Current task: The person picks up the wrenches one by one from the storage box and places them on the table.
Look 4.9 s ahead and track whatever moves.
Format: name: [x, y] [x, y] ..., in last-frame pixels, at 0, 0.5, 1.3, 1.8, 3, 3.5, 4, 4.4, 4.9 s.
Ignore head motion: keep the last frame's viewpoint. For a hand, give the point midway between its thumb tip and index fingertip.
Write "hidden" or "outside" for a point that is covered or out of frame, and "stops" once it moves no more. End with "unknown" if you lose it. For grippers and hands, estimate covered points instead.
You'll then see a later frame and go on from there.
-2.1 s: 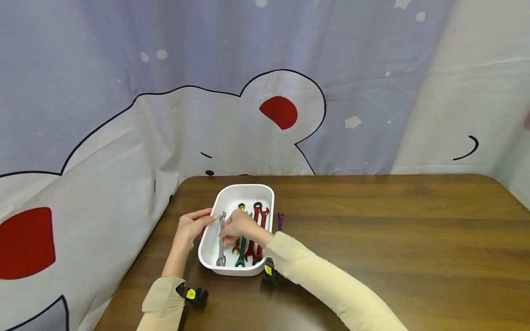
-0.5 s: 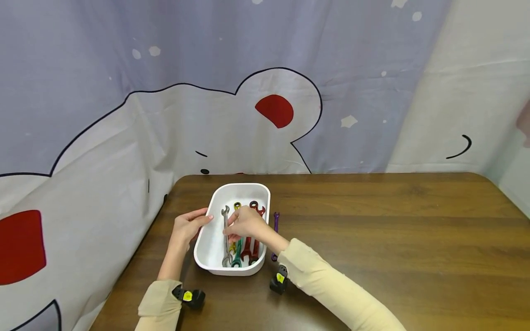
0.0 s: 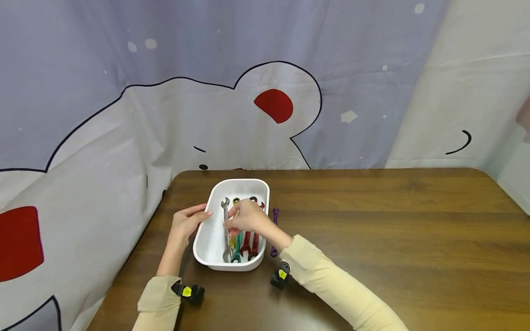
silver open-end wrench: [226, 230] [231, 228] [239, 226] [245, 225] [258, 222] [265, 221] [272, 223] [276, 225] [282, 227]
right hand: [224, 222] [229, 220] [236, 218] [242, 218] [255, 215] [262, 214] [268, 216] [273, 217] [278, 219]

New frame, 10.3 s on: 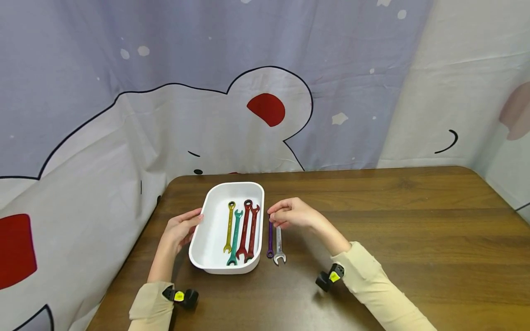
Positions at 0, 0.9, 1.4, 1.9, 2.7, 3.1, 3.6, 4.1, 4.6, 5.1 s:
right hand: [267, 214] [257, 209] [250, 210] [243, 212] [235, 216] [230, 218] [227, 221] stops

